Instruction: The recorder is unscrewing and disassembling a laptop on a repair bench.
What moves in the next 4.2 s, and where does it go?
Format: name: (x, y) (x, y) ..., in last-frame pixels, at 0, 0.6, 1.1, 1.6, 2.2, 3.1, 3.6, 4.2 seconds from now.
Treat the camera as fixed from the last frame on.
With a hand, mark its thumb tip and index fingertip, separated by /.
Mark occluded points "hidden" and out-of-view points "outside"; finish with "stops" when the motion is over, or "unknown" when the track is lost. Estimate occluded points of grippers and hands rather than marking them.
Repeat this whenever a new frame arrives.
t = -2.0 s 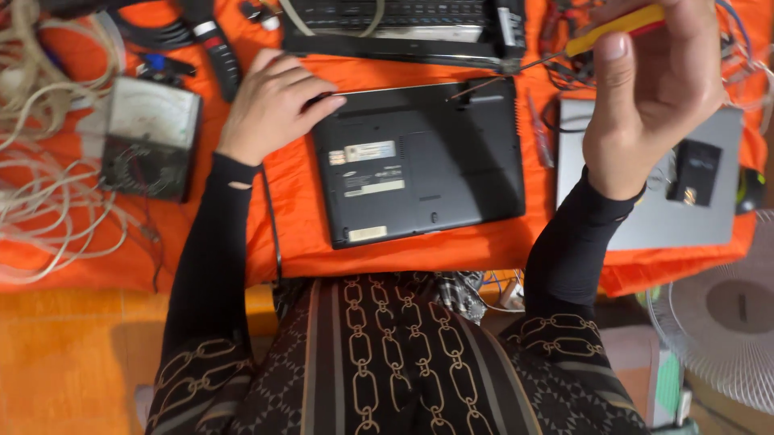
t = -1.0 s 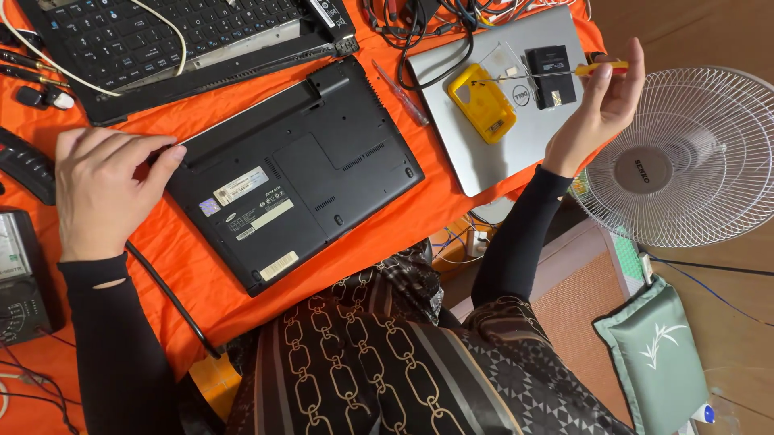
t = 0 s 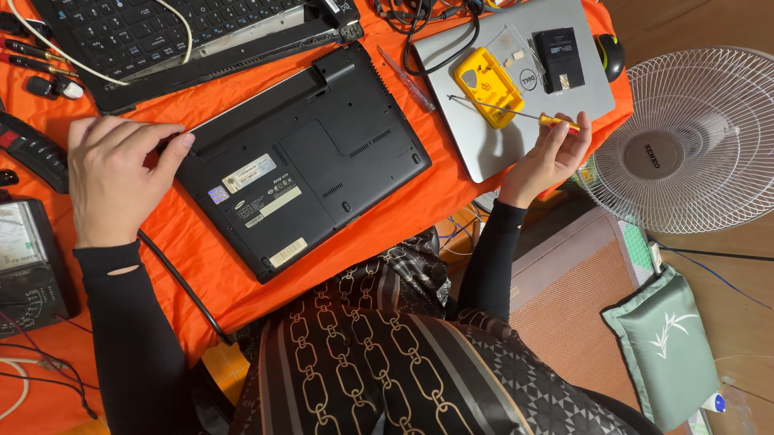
yellow and red screwdriver: (532, 117) (547, 109) (572, 97) (587, 79) (583, 79) (576, 99) stops
right hand: (565, 127)/(581, 115) (584, 123)/(599, 109) (604, 110)/(622, 102) (624, 97)/(640, 87) (617, 93)/(630, 83) (611, 113)/(625, 103) stops

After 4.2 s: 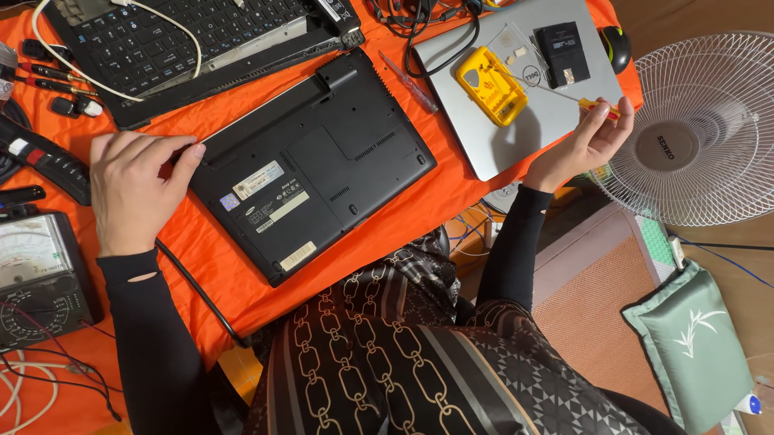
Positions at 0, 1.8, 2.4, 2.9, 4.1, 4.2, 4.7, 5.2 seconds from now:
yellow and red screwdriver: (573, 99) (256, 300) (241, 316) (225, 331) (230, 317) (224, 320) (230, 316) (235, 310)
left hand: (192, 157)/(184, 153) (176, 162)/(168, 167) (181, 160)/(169, 162) (184, 155)/(169, 153) stops
right hand: (607, 109)/(623, 97) (262, 309)/(257, 310) (219, 353)/(206, 366) (219, 388)/(203, 386) (232, 335)/(221, 346) (232, 345)/(215, 350) (235, 343)/(221, 344) (240, 335)/(227, 335)

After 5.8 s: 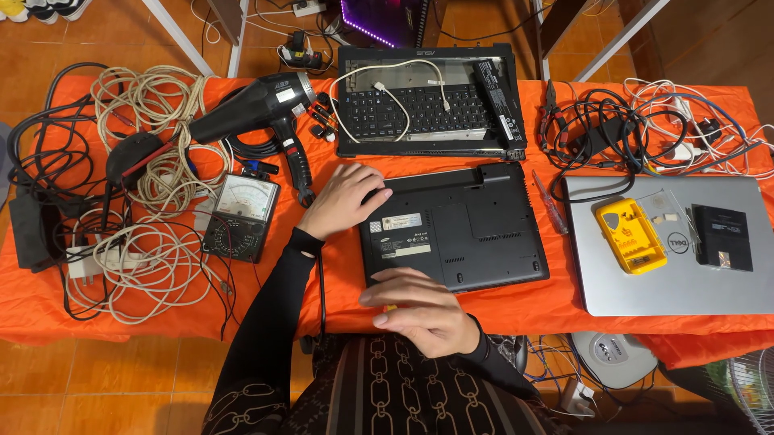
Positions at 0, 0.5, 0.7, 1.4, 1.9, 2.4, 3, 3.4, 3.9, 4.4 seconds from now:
right hand: (384, 333)/(378, 321) (389, 328)/(381, 324) (388, 338)/(381, 330) (389, 339)/(387, 332) (389, 338)/(388, 327) (395, 331)/(387, 322) (393, 337)/(392, 331) (387, 341)/(383, 333) (381, 342)/(379, 335) (374, 335)/(371, 327)

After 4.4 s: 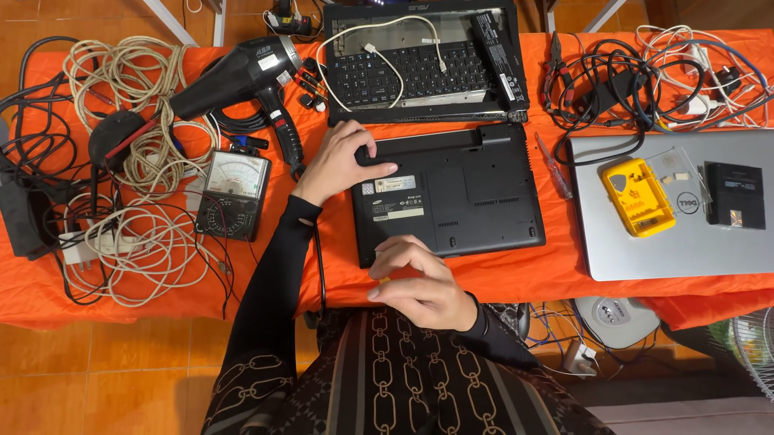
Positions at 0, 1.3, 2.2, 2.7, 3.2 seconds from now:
yellow and red screwdriver: (383, 282) (391, 264) (383, 256) (388, 261) (397, 277)
left hand: (393, 173)/(367, 160) (401, 163)/(373, 153) (394, 155)/(379, 152) stops
right hand: (375, 305)/(372, 297) (389, 284)/(387, 273) (389, 270)/(383, 259) (396, 276)/(385, 267) (396, 296)/(388, 286)

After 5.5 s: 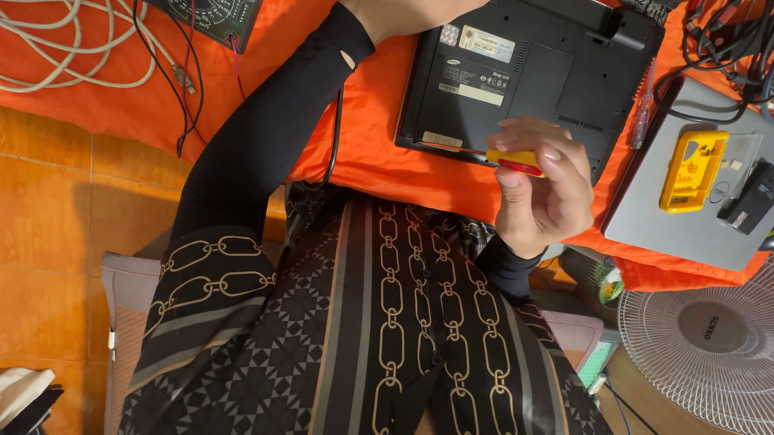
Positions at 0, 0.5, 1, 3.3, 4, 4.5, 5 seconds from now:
yellow and red screwdriver: (498, 157) (518, 162) (644, 146) (702, 252) (614, 209) (598, 219) (580, 230)
right hand: (496, 171)/(543, 142) (520, 178)/(576, 150) (703, 161)/(773, 158) (747, 269)/outside (623, 214)/(663, 211) (568, 226)/(612, 204) (574, 211)/(574, 212)

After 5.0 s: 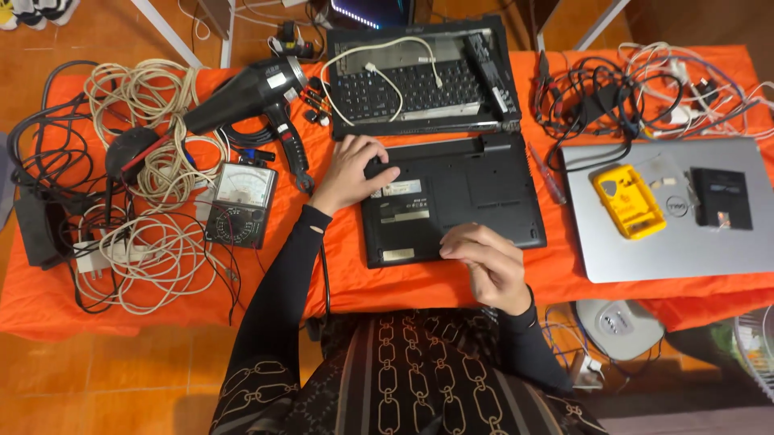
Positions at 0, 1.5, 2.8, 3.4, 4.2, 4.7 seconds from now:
yellow and red screwdriver: (466, 259) (444, 239) (444, 251) (444, 249) (449, 249) (452, 246)
black Samsung laptop: (450, 199) (432, 194) stops
left hand: (395, 173)/(381, 164) (404, 200)/(383, 153) (413, 189)/(403, 152) stops
right hand: (455, 249)/(451, 249) (443, 242)/(440, 229) (438, 266)/(436, 256) (448, 256)/(441, 245) (441, 264)/(440, 256) (441, 264)/(440, 254)

